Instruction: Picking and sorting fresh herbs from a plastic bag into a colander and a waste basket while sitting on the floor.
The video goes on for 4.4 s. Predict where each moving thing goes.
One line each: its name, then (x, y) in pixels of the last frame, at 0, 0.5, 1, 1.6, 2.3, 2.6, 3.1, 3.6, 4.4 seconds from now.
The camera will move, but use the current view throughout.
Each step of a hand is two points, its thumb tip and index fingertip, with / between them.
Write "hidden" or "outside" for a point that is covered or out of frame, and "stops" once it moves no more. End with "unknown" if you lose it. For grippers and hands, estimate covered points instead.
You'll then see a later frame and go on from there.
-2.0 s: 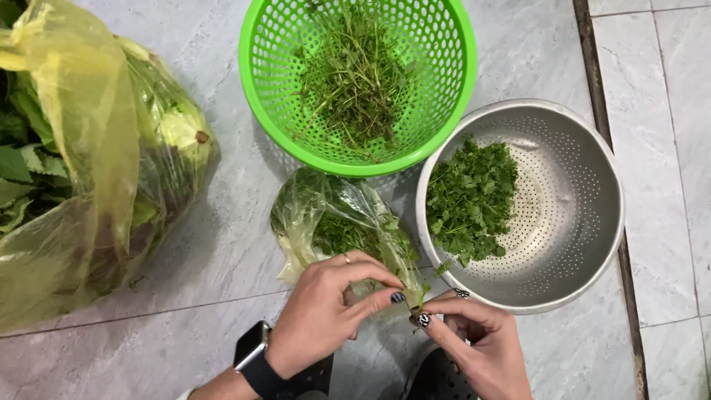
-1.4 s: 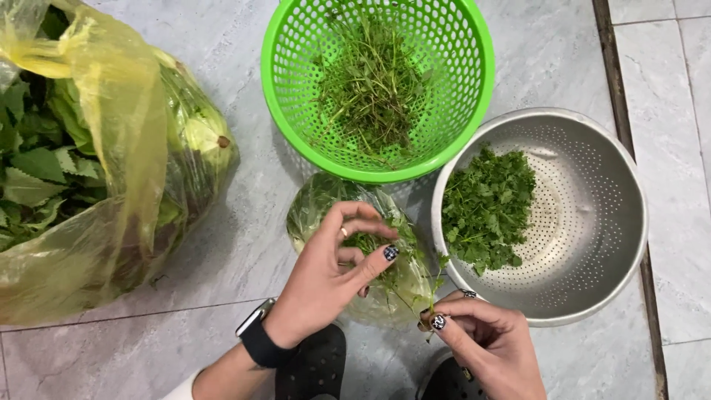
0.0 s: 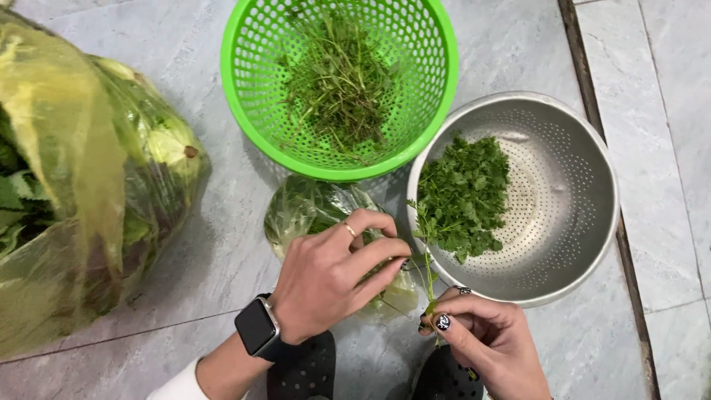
cilantro sprig with root: (430, 289) (473, 290) (525, 286) (517, 285) (492, 278) (471, 281) (477, 283) (477, 286) (496, 289)
left hand: (393, 259)/(402, 251) (441, 248)/(449, 238) (480, 224)/(495, 212) (497, 271)/(515, 251) (451, 238)/(464, 222) (429, 220)/(444, 186) (457, 216)/(481, 204) (453, 222)/(466, 211) (458, 207)/(469, 197)
right hand: (440, 324)/(430, 324) (480, 324)/(471, 321) (528, 317)/(516, 309) (515, 316)/(503, 313) (490, 320)/(481, 309) (480, 321)/(471, 309) (478, 327)/(471, 311) (478, 329)/(473, 311) (499, 319)/(494, 314)

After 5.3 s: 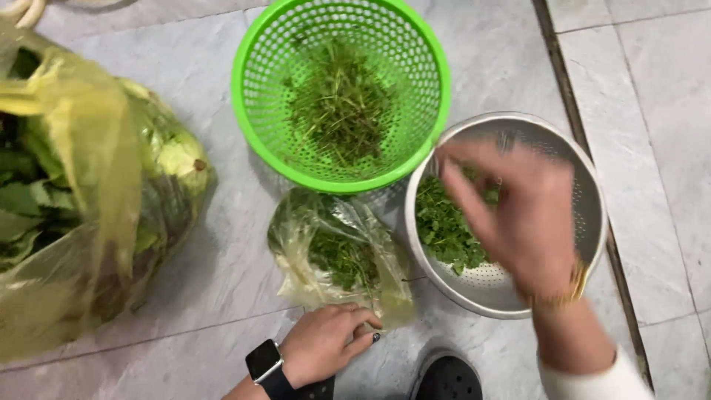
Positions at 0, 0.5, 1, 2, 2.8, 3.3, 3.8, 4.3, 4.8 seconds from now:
cilantro sprig with long thin root: hidden hidden (362, 284) (443, 288) (511, 285) (519, 292) (508, 293) (509, 291) (514, 294)
left hand: (366, 337)/(372, 328) (361, 359)/(354, 357) (359, 362)/(352, 355) (389, 264)/(375, 247) (478, 237)/(483, 224) (489, 229)/(507, 215) (492, 234)/(504, 229) (479, 226)/(487, 226) (486, 249)/(495, 235)
right hand: (442, 162)/(437, 151) (369, 297)/(383, 287) (372, 312)/(369, 302) (458, 330)/(452, 314) (508, 321)/(502, 317) (511, 338)/(513, 326) (509, 341)/(510, 326) (510, 331)/(508, 322) (515, 337)/(513, 323)

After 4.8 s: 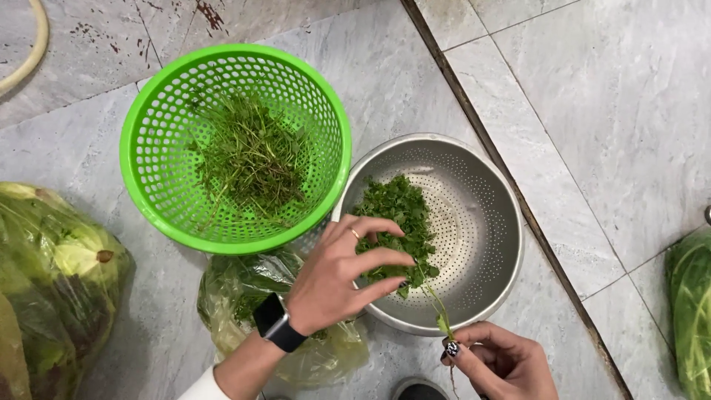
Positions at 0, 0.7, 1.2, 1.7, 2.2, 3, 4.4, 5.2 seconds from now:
small translucent plastic bag of herbs: (272, 313) (272, 313) (272, 313) (272, 313) (265, 314) (270, 306) (271, 325) (269, 329)
cilantro sprig with long thin root: (441, 317) (445, 313) (437, 254) hidden hidden hidden hidden hidden
left hand: (401, 283)/(405, 267) (393, 269)/(398, 264) (295, 285)/(303, 248) (254, 371)/(255, 343) (243, 323)/(234, 276) (266, 327)/(249, 252) (250, 346)/(244, 309) (242, 348)/(241, 314)
right hand: (456, 357)/(453, 342) (457, 349)/(452, 340) (444, 295)/(439, 282) (290, 330)/(281, 324) (321, 346)/(319, 287) (303, 352)/(312, 282) (299, 274)/(295, 261) (301, 306)/(284, 277)

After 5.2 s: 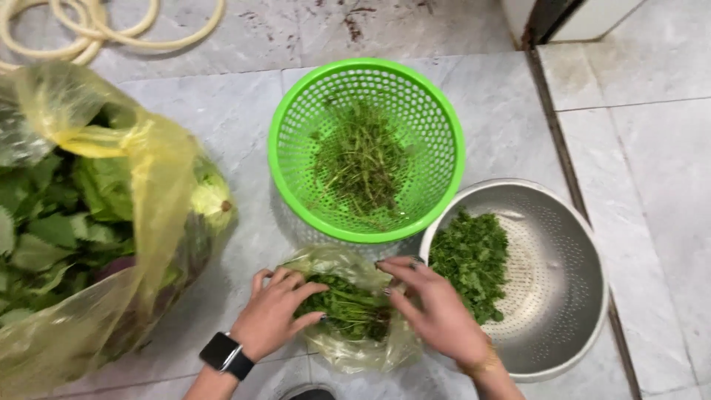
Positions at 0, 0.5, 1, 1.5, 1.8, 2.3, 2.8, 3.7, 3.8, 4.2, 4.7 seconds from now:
small translucent plastic bag of herbs: (350, 309) (342, 300) (343, 302) (339, 306) (348, 305) (341, 305) (345, 302) (341, 301) (340, 301) (336, 301) (341, 308)
long green herb stalk: hidden hidden hidden (355, 297) (376, 301) (358, 297) (377, 299) (351, 166) stops
left hand: (319, 320)/(323, 288) (311, 306)/(316, 279) (317, 310)/(318, 287) (308, 318)/(314, 296) (310, 315)/(313, 294) (310, 313)/(313, 290) (306, 311)/(309, 289) (309, 299)/(315, 268) (308, 300)/(314, 269) (308, 301)/(314, 272) (315, 298)/(316, 271)
right hand: (391, 297)/(379, 266) (516, 312)/(511, 267) (384, 331)/(379, 314) (382, 314)/(384, 307) (422, 330)/(420, 326) (381, 310)/(382, 295) (406, 325)/(407, 320) (378, 321)/(377, 320) (373, 324)/(374, 315) (370, 314)/(373, 302) (382, 339)/(378, 327)

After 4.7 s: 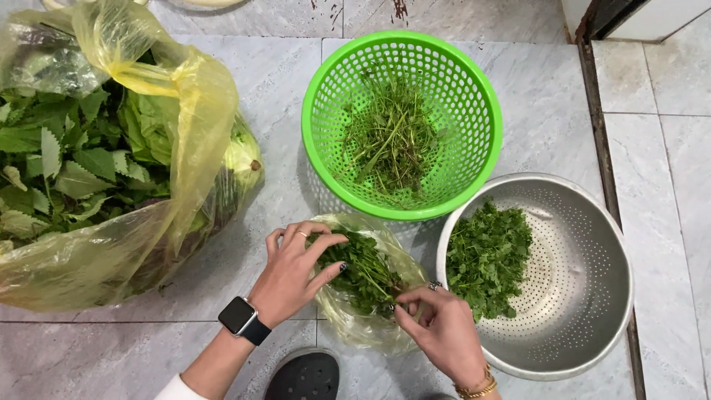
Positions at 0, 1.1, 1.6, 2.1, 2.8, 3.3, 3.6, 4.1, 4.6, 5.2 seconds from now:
small translucent plastic bag of herbs: (362, 281) (358, 276) (362, 280) (371, 281) (361, 264) stops
small cilantro sprig: hidden hidden (378, 303) (410, 328) (489, 346) (529, 345) (544, 341) (547, 334) (552, 331) (568, 329)
left hand: (340, 267)/(343, 241) (341, 266)/(345, 246) (344, 267)/(348, 247) (350, 271)/(353, 254) (470, 299)/(486, 289) (505, 291)/(512, 286) (526, 285)/(530, 280) (544, 306)/(544, 297) (538, 323)/(545, 319) (540, 300)/(557, 274)
right hand: (400, 317)/(397, 305) (385, 291)/(386, 283) (394, 329)/(391, 310) (433, 356)/(431, 342) (500, 380)/(504, 365) (527, 383)/(533, 372) (545, 372)/(551, 364) (560, 367)/(565, 354) (554, 365)/(556, 353) (571, 363)/(581, 355)

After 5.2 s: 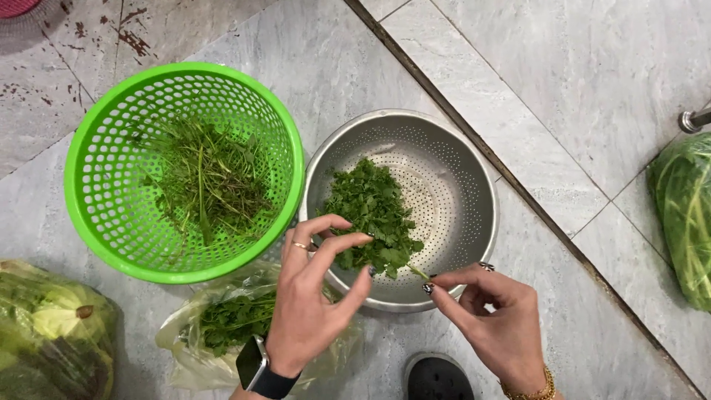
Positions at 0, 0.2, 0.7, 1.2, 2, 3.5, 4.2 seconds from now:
small translucent plastic bag of herbs: (247, 326) (247, 326) (247, 326) (247, 326) (249, 336) stops
small cilantro sprig: (418, 272) (421, 272) (416, 275) (433, 250) hidden hidden hidden
leafy cilantro bunch with roots: hidden hidden hidden hidden (232, 342) (260, 336) (251, 343)
left hand: (367, 276)/(365, 244) (389, 294)/(376, 251) (373, 281)/(377, 268) (322, 251)/(311, 211) (264, 399)/(267, 391) outside outside
right hand: (435, 300)/(436, 289) (438, 296)/(439, 288) (435, 301)/(436, 292) (449, 270)/(455, 258) (270, 340)/(270, 331) (302, 362)/(293, 348) (289, 372)/(281, 355)

